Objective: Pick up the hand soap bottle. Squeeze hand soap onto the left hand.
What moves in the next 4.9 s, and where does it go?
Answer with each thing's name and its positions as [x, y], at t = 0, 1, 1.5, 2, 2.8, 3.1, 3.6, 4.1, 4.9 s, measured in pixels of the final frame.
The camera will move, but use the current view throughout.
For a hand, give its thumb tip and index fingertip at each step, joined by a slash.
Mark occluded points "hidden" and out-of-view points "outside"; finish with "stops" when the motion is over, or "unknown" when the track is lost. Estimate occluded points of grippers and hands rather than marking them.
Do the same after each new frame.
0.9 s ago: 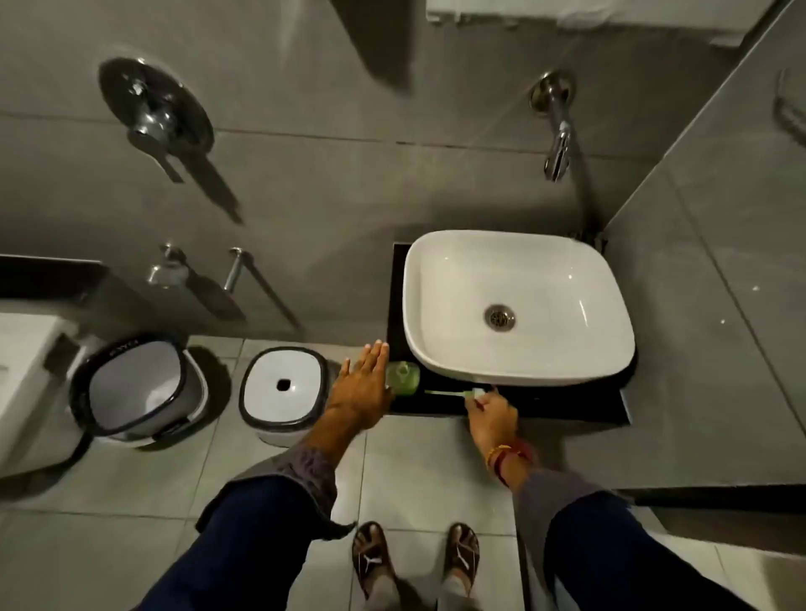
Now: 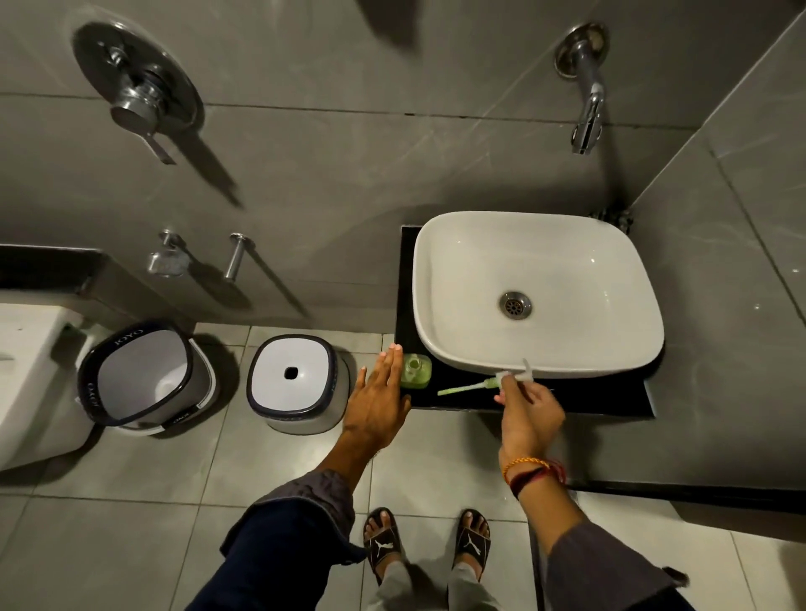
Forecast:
white soap pump with dip tube: [499, 380] [409, 360] [412, 355] [416, 360] [411, 362] [410, 360] [411, 363] [411, 359] [411, 367]
right hand: [505, 377]/[510, 382] [403, 365]/[413, 351] [401, 358]/[418, 355] [403, 364]/[418, 362] [398, 360]/[419, 349] [405, 357]/[421, 349] [406, 368]/[422, 354] [400, 360]/[425, 354] [414, 375]/[407, 364]

